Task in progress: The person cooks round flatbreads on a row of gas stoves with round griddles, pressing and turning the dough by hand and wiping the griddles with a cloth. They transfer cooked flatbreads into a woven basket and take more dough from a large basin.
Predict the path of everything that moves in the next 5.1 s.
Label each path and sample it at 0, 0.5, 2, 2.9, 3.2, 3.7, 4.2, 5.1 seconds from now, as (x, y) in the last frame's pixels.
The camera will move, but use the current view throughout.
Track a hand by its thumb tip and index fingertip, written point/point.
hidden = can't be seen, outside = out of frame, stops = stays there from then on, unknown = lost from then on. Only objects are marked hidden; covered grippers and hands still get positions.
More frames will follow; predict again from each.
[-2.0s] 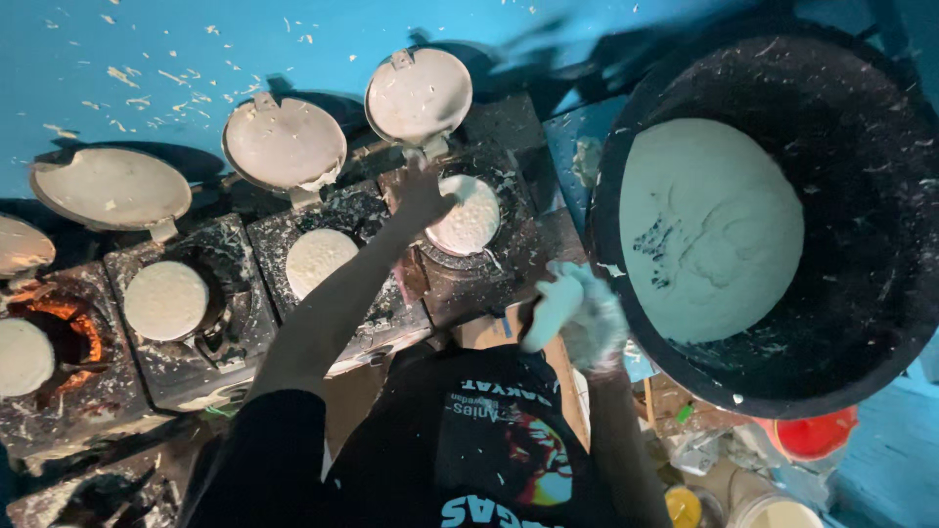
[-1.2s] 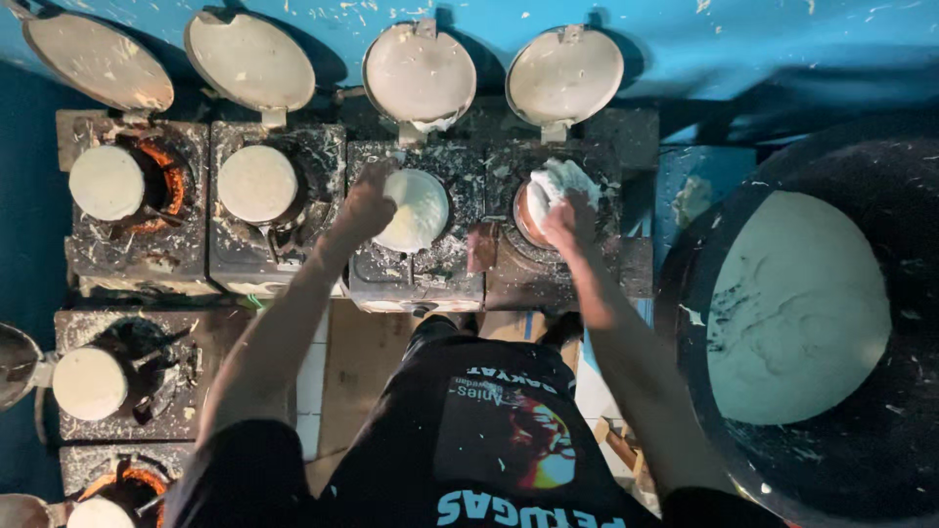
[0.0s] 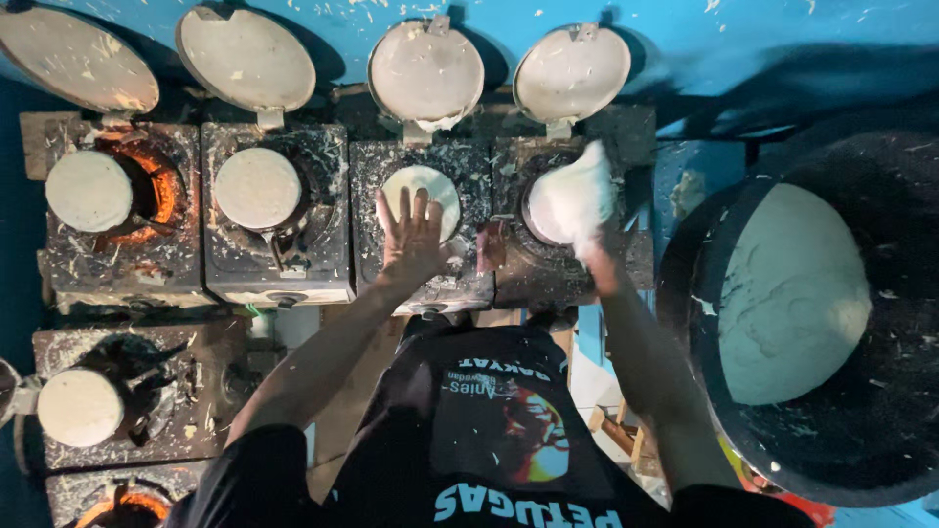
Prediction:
lump of wet white dough: (572, 198) (575, 196) (635, 188) (426, 212) (426, 212) (404, 221) (438, 198) (490, 201)
thin round flatbread: (418, 204) (416, 203) (406, 195) (260, 183) (271, 182) (270, 180) (266, 182) (259, 187)
left hand: (453, 240)/(430, 197) (451, 234)/(428, 205) (409, 221)/(404, 194) (258, 213)/(256, 185) (304, 222)/(271, 176) (301, 200)/(269, 163) (294, 195)/(263, 173) (288, 213)/(265, 179)
right hand: (546, 225)/(554, 221) (559, 221)/(569, 216) (658, 147)/(601, 154) (411, 230)/(412, 207) (416, 231)/(419, 210) (386, 243)/(390, 218) (402, 210)/(415, 190) (505, 165)/(469, 185)

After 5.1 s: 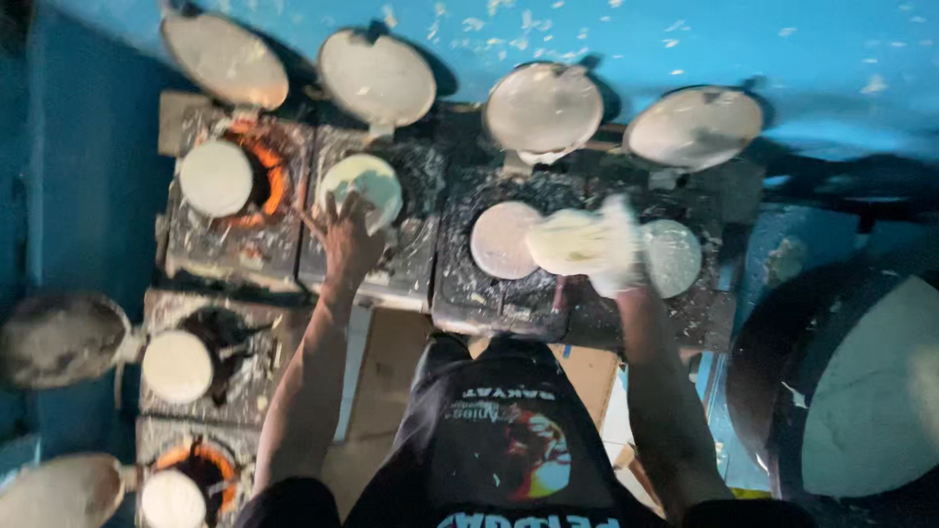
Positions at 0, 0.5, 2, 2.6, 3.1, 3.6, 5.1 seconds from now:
lump of wet white dough: (584, 243) (540, 230) (379, 219) (459, 150) (491, 158) (387, 293) (238, 149)
thin round flatbread: (361, 192) (242, 197) (215, 361) (190, 370) (161, 368) (161, 368) hidden
thin round flatbread: (216, 177) (216, 177) (216, 177) (216, 177) (214, 178) (173, 154) (174, 362)
left hand: (387, 225)/(372, 191) (208, 229)/(212, 213) (221, 397)/(196, 367) (171, 373)/(146, 352) (249, 223)/(225, 188) (145, 138)/(146, 131) (215, 368)/(188, 356)
right hand: (606, 211)/(565, 224) (562, 203)/(526, 210) (363, 216)/(366, 200) (439, 152)/(447, 139) (512, 133)/(488, 134) (391, 247)/(371, 277) (217, 169)/(216, 142)

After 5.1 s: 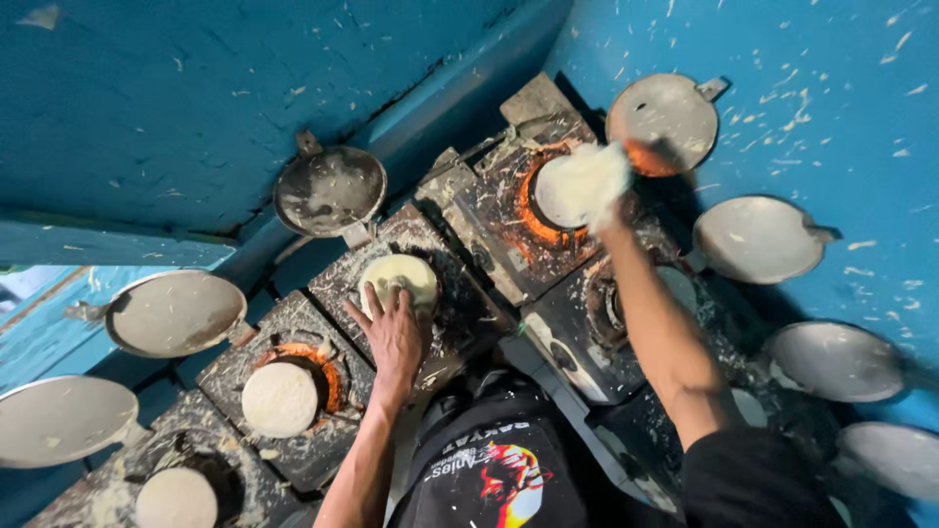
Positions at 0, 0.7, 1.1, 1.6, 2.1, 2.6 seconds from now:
lump of wet white dough: (590, 182) (581, 176) (634, 191) (547, 259) (383, 295) (389, 273)
thin round flatbread: (398, 286) (394, 288) (398, 291) (319, 277) (274, 388) (282, 387)
left hand: (413, 314)/(403, 287) (416, 332)/(397, 299) (420, 335)/(405, 300) (317, 311)/(291, 276) (300, 425)/(284, 404) (311, 410)/(293, 390)
right hand: (561, 181)/(574, 159) (575, 183)/(587, 163) (679, 155)/(640, 144) (550, 231)/(517, 233) (353, 314)/(341, 289) (371, 289)/(371, 249)

